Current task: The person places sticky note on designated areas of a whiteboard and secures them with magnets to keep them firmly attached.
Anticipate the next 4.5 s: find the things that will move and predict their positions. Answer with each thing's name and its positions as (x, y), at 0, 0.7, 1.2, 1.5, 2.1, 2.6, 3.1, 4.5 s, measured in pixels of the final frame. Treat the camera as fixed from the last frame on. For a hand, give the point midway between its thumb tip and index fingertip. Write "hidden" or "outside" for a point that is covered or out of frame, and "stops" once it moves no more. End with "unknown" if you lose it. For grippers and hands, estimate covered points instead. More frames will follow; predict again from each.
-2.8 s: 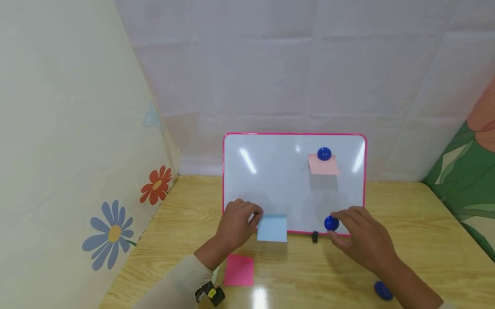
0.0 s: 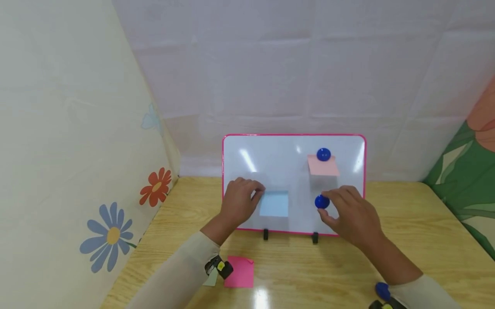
light blue sticky note: (274, 204) (274, 199) (273, 197) (275, 195) (276, 192) (277, 189) (278, 187) (284, 179)
round blue magnet: (322, 202) (318, 197) (316, 195) (315, 192) (311, 188) (309, 185) (306, 180) (302, 174)
left hand: (256, 191) (255, 186) (254, 185) (256, 183) (258, 180) (258, 178) (260, 175) (266, 168)
right hand: (314, 205) (310, 200) (308, 198) (307, 195) (303, 191) (301, 187) (298, 183) (294, 176)

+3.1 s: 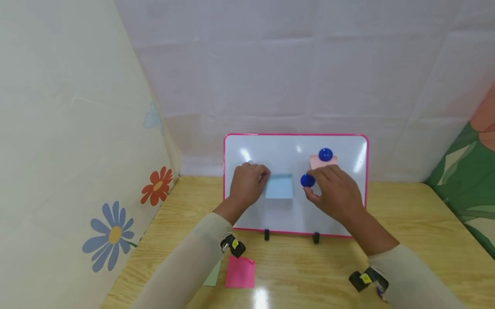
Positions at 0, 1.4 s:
left hand: (261, 175) (267, 167)

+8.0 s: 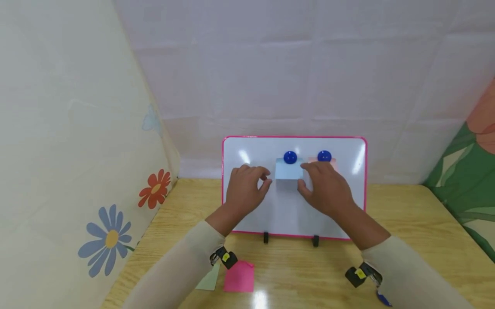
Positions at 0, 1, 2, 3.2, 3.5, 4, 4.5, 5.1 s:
left hand: (262, 178) (255, 191) (247, 207) (239, 227) (236, 232) (232, 240) (230, 244) (229, 247)
right hand: (292, 175) (313, 195) (330, 212) (342, 232) (346, 237) (350, 241) (354, 249) (360, 262)

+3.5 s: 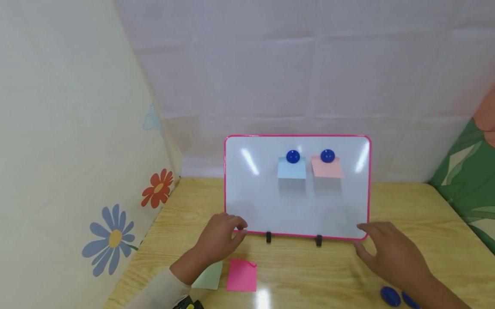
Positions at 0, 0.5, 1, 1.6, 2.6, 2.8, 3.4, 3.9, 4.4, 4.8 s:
left hand: (237, 231) (234, 240) (232, 243) (231, 247) (228, 254) (227, 255) (227, 259) (226, 260) stops
right hand: (349, 237) (353, 241) (357, 249) (363, 262) (368, 287) (369, 290) (375, 299) stops

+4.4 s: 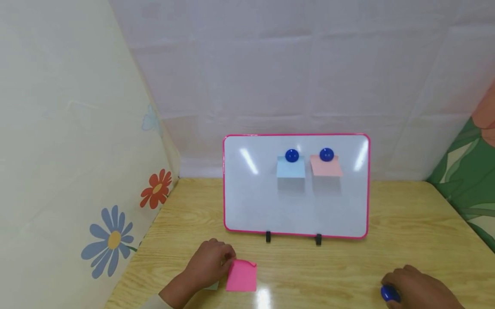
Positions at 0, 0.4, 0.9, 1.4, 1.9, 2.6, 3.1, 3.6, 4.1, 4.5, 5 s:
hot pink sticky note: (241, 276) (242, 276) (243, 273) (239, 271) (242, 264) (245, 250) (247, 243) (246, 239) (246, 235) (247, 229) (247, 222)
round blue magnet: (391, 294) (391, 295) (390, 294) (388, 291) (383, 281) (369, 259) (358, 248) (353, 242) (347, 234) (341, 228) (336, 223)
left hand: (225, 262) (224, 262) (224, 261) (224, 253) (225, 248) (226, 235) (227, 230) (226, 225) (227, 222) (228, 217) (228, 210)
right hand: (375, 299) (375, 299) (376, 300) (372, 294) (366, 285) (356, 263) (347, 251) (342, 244) (338, 236) (331, 232) (327, 227)

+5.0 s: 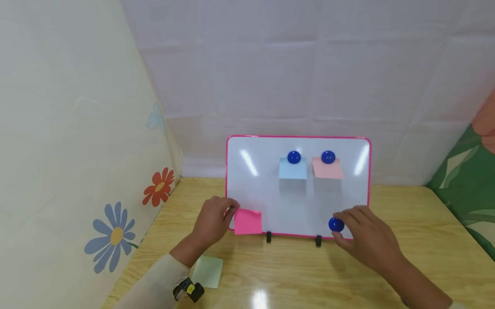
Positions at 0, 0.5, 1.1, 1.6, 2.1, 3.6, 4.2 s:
hot pink sticky note: (248, 221) (250, 216) (250, 210) (251, 206) (252, 201) (252, 190) (253, 186)
round blue magnet: (336, 224) (332, 219) (324, 211) (320, 208) (315, 206) (304, 195) (300, 192)
left hand: (230, 209) (232, 203) (231, 197) (232, 193) (233, 189) (234, 177) (235, 173)
right hand: (327, 228) (323, 222) (315, 213) (311, 210) (307, 208) (294, 197) (291, 193)

